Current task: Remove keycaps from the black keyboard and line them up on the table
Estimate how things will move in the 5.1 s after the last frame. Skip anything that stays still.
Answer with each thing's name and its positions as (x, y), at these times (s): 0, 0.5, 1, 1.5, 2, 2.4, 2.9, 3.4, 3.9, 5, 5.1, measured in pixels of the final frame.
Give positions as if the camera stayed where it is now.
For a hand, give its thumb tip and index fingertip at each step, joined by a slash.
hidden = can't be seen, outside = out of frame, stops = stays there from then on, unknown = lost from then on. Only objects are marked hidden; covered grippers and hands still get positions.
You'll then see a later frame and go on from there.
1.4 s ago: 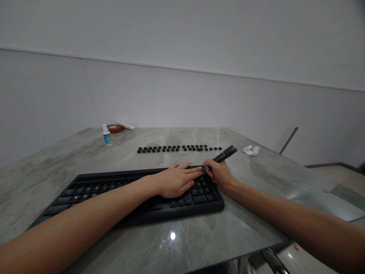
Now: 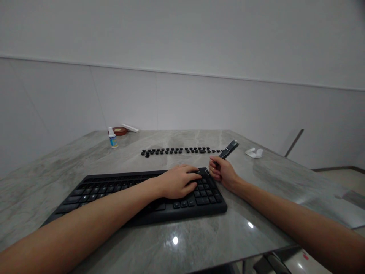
black pen-shaped prying tool: (225, 153) (225, 154) (225, 154) (226, 154) (228, 154) (216, 142) (186, 169) (187, 175) (233, 140) (230, 146) (230, 146)
black keycap: (147, 155) (147, 155) hidden hidden hidden (160, 157) (173, 164) (178, 161) hidden (228, 150) (228, 150)
right hand: (210, 157)/(216, 167) (212, 156)/(217, 167) (212, 157)/(214, 166) (213, 157)/(214, 166) (214, 156)/(213, 166) (200, 147)/(198, 151) (183, 163)/(180, 160) (179, 166)/(178, 160) (226, 143)/(227, 142) (231, 153)/(229, 149) (231, 153)/(229, 148)

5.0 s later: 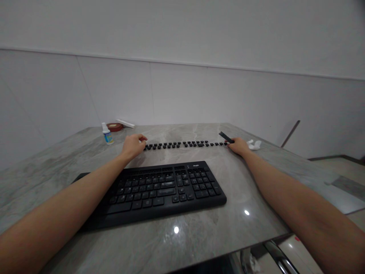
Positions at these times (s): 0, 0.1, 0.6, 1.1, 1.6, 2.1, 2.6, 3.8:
black pen-shaped prying tool: (228, 139) (228, 138) (227, 139) (230, 137) (231, 136) (231, 136) (230, 137) (234, 130)
left hand: (144, 142)/(146, 140) (143, 141)/(146, 140) (140, 142)/(144, 140) (139, 146)/(144, 144) (146, 146)/(150, 143) (148, 146)/(153, 144) (149, 146)/(152, 144) (148, 139)/(149, 138)
right hand: (229, 145)/(226, 142) (229, 145)/(227, 141) (228, 145)/(226, 142) (230, 144)/(228, 140) (230, 142)/(229, 140) (230, 143)/(229, 140) (230, 143)/(228, 141) (230, 134)/(230, 134)

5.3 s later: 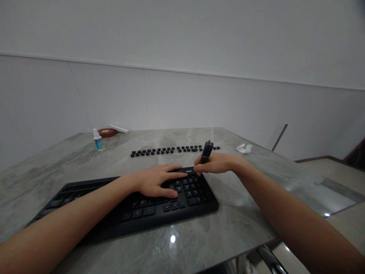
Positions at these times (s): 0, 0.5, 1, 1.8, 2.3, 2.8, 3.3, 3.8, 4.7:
black pen-shaped prying tool: (205, 155) (203, 156) (207, 151) (216, 162) (218, 168) (221, 170) (217, 167) (210, 153) (210, 153)
right hand: (197, 170)/(201, 177) (200, 173)/(203, 178) (201, 167)/(201, 176) (196, 170)/(204, 178) (196, 174)/(203, 178) (198, 175)/(208, 177) (197, 174)/(208, 176) (198, 166)/(195, 171) (195, 163)/(193, 169)

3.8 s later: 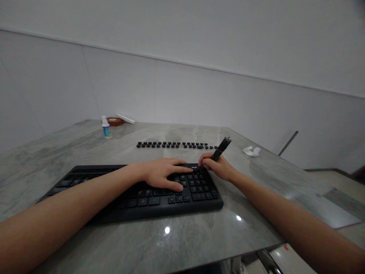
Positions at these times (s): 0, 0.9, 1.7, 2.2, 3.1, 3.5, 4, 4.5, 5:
black pen-shaped prying tool: (218, 151) (219, 151) (219, 150) (222, 151) (220, 151) (220, 151) (222, 151) (224, 150) (227, 152)
right hand: (204, 163)/(201, 168) (202, 160)/(199, 165) (204, 159)/(203, 163) (204, 158)/(204, 162) (203, 160)/(209, 167) (202, 159)/(210, 166) (203, 156)/(208, 165) (204, 154)/(208, 164) (207, 157)/(209, 162)

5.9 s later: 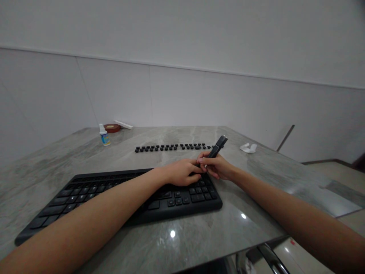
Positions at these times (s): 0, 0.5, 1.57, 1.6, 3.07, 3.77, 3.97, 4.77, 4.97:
black pen-shaped prying tool: (216, 150) (214, 150) (223, 153) (223, 153) (223, 149) (228, 148) (218, 151) (204, 158) (216, 142)
black keycap: hidden hidden hidden hidden (202, 166) (199, 161) (198, 156) hidden hidden
right hand: (200, 160)/(200, 163) (198, 158)/(200, 164) (204, 156)/(208, 162) (205, 156)/(208, 162) (206, 149)/(205, 157) (209, 148)/(206, 150) (206, 152)/(202, 151) (198, 160)/(198, 157) (213, 146)/(213, 147)

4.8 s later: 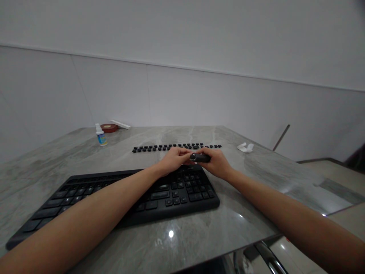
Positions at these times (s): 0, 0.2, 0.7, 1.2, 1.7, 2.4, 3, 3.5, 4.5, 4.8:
black pen-shaped prying tool: (201, 158) (214, 141) (228, 143) stops
left hand: (195, 156)/(196, 159) (191, 153)/(194, 154) (182, 147)/(185, 148) (182, 149)/(186, 149) stops
right hand: (196, 159)/(196, 157) (210, 145)/(211, 146) (228, 148)/(230, 146) (228, 148)/(228, 147) (225, 146)/(228, 146) stops

